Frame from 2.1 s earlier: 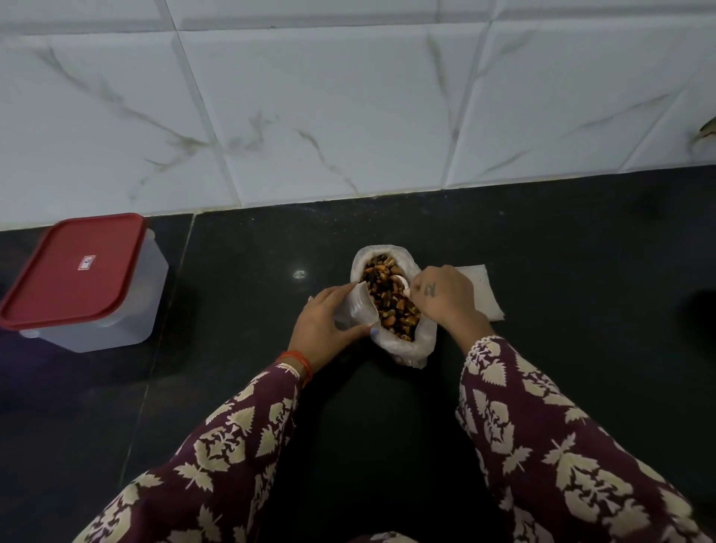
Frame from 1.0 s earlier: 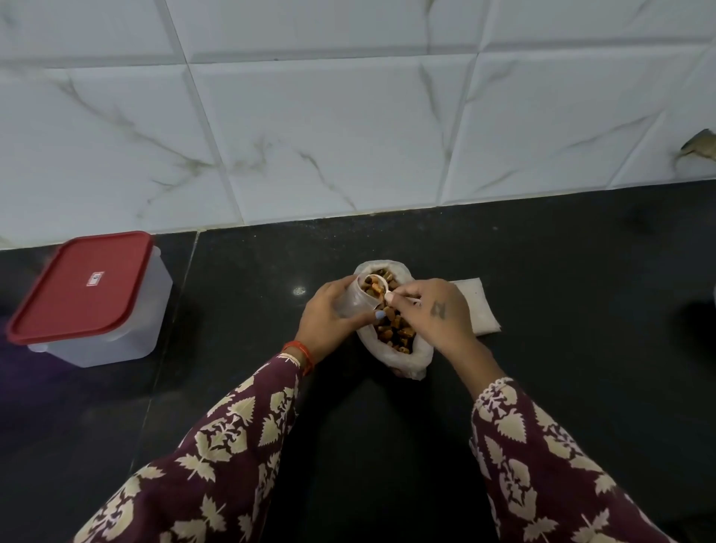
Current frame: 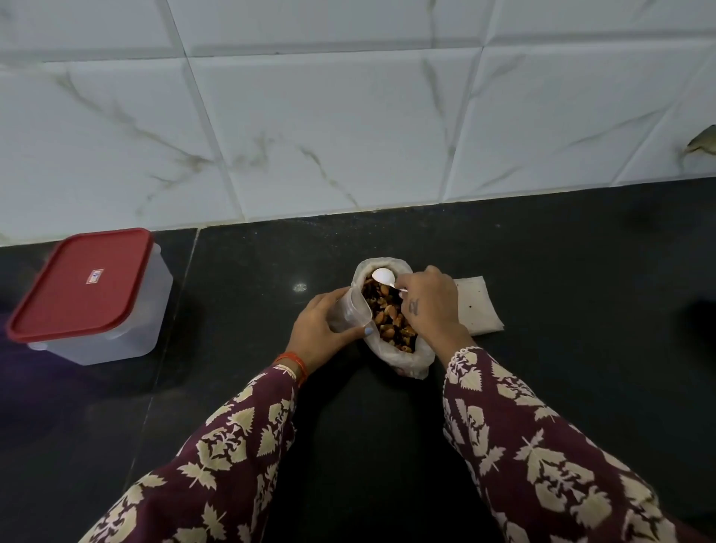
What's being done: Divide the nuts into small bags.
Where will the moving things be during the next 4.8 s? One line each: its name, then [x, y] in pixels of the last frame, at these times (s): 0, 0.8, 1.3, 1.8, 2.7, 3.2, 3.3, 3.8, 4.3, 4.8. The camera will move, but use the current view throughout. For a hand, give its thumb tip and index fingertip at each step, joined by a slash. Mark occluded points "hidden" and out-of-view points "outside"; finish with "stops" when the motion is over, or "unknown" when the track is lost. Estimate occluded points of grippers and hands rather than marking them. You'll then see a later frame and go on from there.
small white plastic spoon: [387, 280] [404, 300] [402, 315] [396, 317] [387, 293] [370, 294] [373, 288] [392, 295] [405, 303] [408, 314]
left hand: [370, 327]/[350, 285] [372, 338]/[351, 290] [375, 339]/[355, 292] [378, 339]/[357, 292] [380, 314]/[364, 274] [381, 315]/[364, 276] [381, 315]/[365, 278] [372, 331]/[352, 289] [372, 340]/[354, 291] [376, 341]/[358, 294]
right hand: [404, 285]/[396, 275] [415, 303]/[413, 296] [411, 321]/[411, 319] [403, 320]/[399, 317] [395, 297]/[389, 290] [400, 297]/[386, 291] [399, 295]/[391, 283] [406, 306]/[399, 294] [414, 305]/[413, 299] [413, 321]/[408, 316]

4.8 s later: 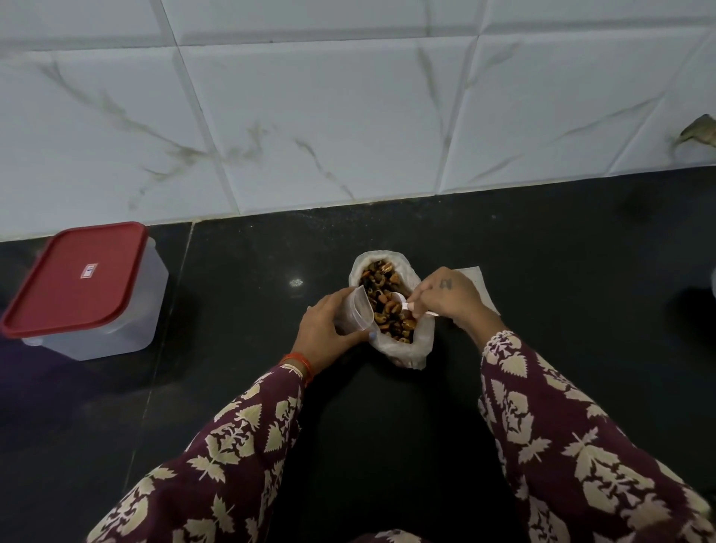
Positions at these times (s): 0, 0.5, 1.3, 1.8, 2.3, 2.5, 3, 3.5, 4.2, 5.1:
small white plastic spoon: [405, 305] [401, 303] [375, 293] [360, 288] [398, 312] [406, 315] [408, 344] stops
small clear zip bag: [355, 311] [354, 311] [351, 298] [350, 300] [351, 299] [348, 299] [356, 313] [365, 314] [365, 303] [372, 305]
left hand: [374, 332]/[355, 286] [375, 331]/[355, 285] [381, 312]/[362, 278] [374, 311]/[361, 279] [372, 319]/[356, 285] [377, 318]/[353, 283] [347, 291]/[350, 283] [353, 284]/[357, 283] [351, 272]/[354, 278] [363, 278]/[369, 279]
right hand: [410, 312]/[406, 307] [410, 308]/[405, 304] [387, 290]/[381, 283] [400, 290]/[385, 281] [400, 320]/[403, 312] [382, 294]/[393, 281] [376, 287]/[376, 285] [371, 290]/[371, 285] [372, 278]/[367, 277] [377, 278]/[373, 277]

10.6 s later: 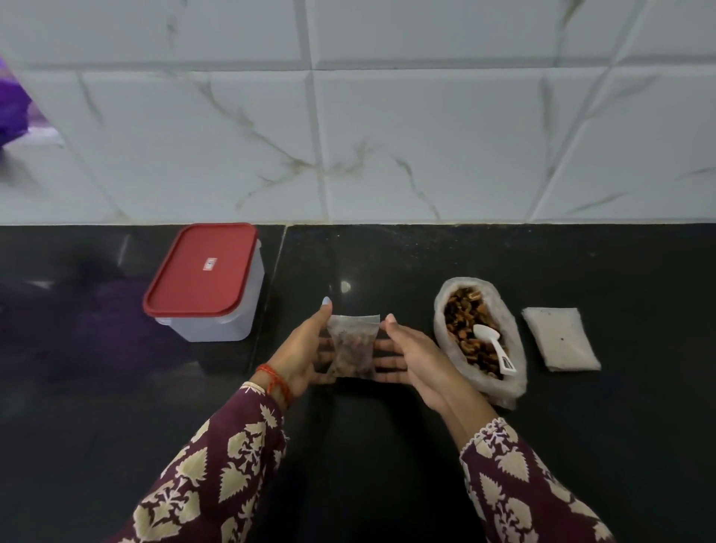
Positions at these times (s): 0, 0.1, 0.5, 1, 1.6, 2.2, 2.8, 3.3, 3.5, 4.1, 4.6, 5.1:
small clear zip bag: [352, 346] [341, 333] [318, 270] stops
small clear zip bag: hidden hidden hidden hidden hidden [561, 324] [578, 299] [484, 319] [476, 329] [472, 348] [439, 343] [428, 338]
left hand: [332, 299]/[351, 327] [314, 283]/[335, 311] [293, 217]/[314, 251] [294, 217]/[302, 245] [507, 305]/[482, 262] [610, 310]/[541, 305] [601, 304]/[561, 277] [533, 334]/[492, 296] [523, 357]/[471, 286] [501, 379]/[484, 311] [456, 368]/[447, 313] [444, 361]/[431, 308]
right hand: [384, 316]/[369, 326] [371, 301]/[357, 313] [342, 232]/[333, 255] [352, 235]/[347, 252] [544, 298]/[555, 268] [573, 341]/[580, 325] [585, 311]/[604, 290] [522, 324]/[518, 307] [493, 308]/[490, 303] [480, 340]/[472, 338] [509, 336]/[507, 340] [492, 343]/[497, 344]

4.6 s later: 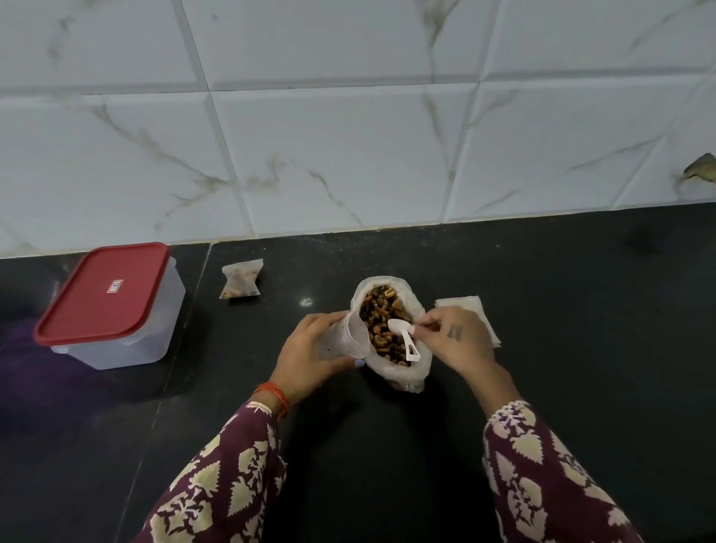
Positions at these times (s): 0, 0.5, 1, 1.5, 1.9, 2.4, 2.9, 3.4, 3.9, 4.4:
small white plastic spoon: [405, 335] [401, 322] [391, 319] [393, 319] [396, 320] [397, 325] [401, 330] [410, 321] [390, 308] [369, 311]
small clear zip bag: [345, 338] [339, 335] [337, 332] [342, 334] [347, 338] [353, 337] [354, 335] [351, 328] stops
left hand: [361, 359]/[350, 309] [354, 356]/[342, 307] [352, 352]/[335, 299] [356, 355]/[343, 303] [363, 357]/[349, 305] [364, 356]/[352, 305] [367, 354]/[355, 306] [370, 345]/[357, 298] [375, 335]/[364, 293] [378, 336]/[365, 294]
right hand: [409, 324]/[410, 328] [402, 334]/[408, 334] [408, 318]/[402, 321] [411, 315]/[404, 316] [409, 321]/[404, 322] [404, 326]/[403, 328] [406, 331]/[405, 330] [417, 321]/[416, 321] [395, 305]/[392, 307] [388, 322]/[387, 322]

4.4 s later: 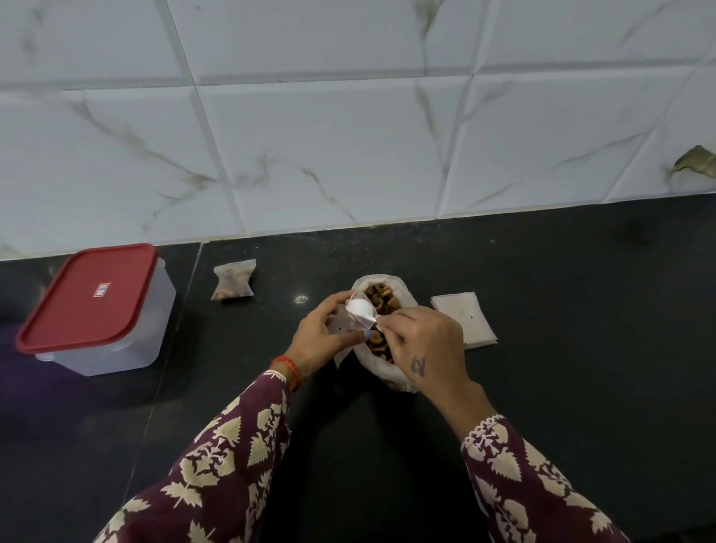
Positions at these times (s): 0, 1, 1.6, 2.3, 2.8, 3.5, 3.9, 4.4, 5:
small white plastic spoon: [365, 311] [378, 299] [382, 310] [394, 325] [400, 308] [364, 306] [383, 313] [401, 318] [397, 331]
left hand: [374, 336]/[361, 293] [356, 349]/[346, 303] [358, 352]/[349, 305] [362, 354]/[352, 306] [363, 343]/[351, 298] [369, 336]/[356, 296] [352, 350]/[342, 307] [361, 358]/[348, 312] [365, 360]/[354, 311]
right hand: [384, 321]/[384, 321] [392, 307]/[387, 311] [394, 317]/[387, 314] [403, 324]/[401, 322] [409, 309]/[406, 308] [387, 316]/[382, 306] [398, 314]/[392, 308] [420, 318]/[411, 319] [405, 333]/[401, 333]

